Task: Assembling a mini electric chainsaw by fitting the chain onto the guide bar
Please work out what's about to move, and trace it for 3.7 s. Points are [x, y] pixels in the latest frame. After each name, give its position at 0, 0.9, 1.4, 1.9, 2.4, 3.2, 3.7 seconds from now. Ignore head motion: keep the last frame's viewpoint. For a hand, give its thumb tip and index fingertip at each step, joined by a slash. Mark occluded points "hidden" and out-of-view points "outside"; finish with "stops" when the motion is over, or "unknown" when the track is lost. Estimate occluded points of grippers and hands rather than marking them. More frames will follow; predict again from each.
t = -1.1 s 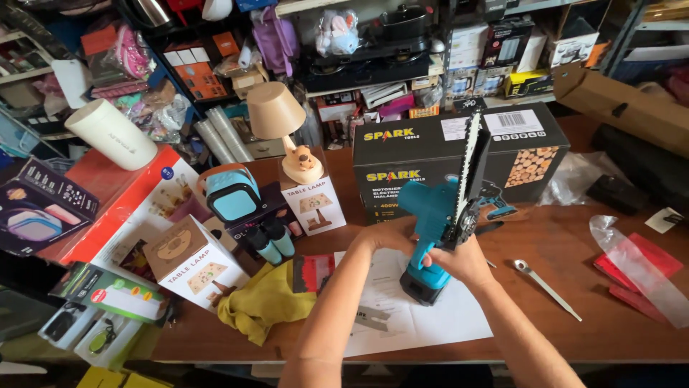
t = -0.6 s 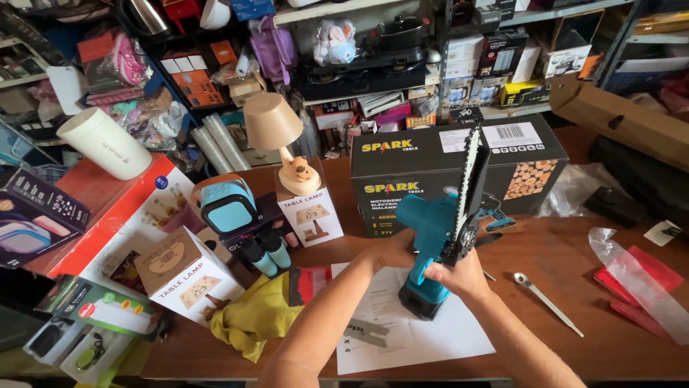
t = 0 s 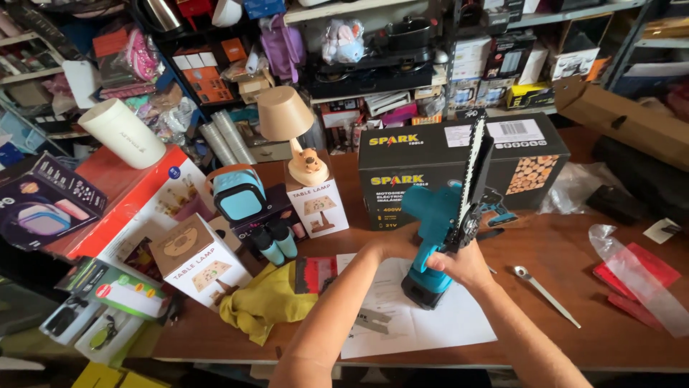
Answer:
left hand: [430, 264]/[442, 239] [433, 261]/[432, 233] [452, 270]/[432, 241] [441, 249]/[420, 238] [438, 252]/[413, 233] [445, 254]/[425, 244] [438, 254]/[416, 243]
right hand: [417, 251]/[431, 237] [416, 254]/[437, 247] [428, 263]/[430, 237] [425, 259]/[431, 251] [420, 255]/[429, 250] [422, 257]/[424, 261] [429, 258]/[425, 250]

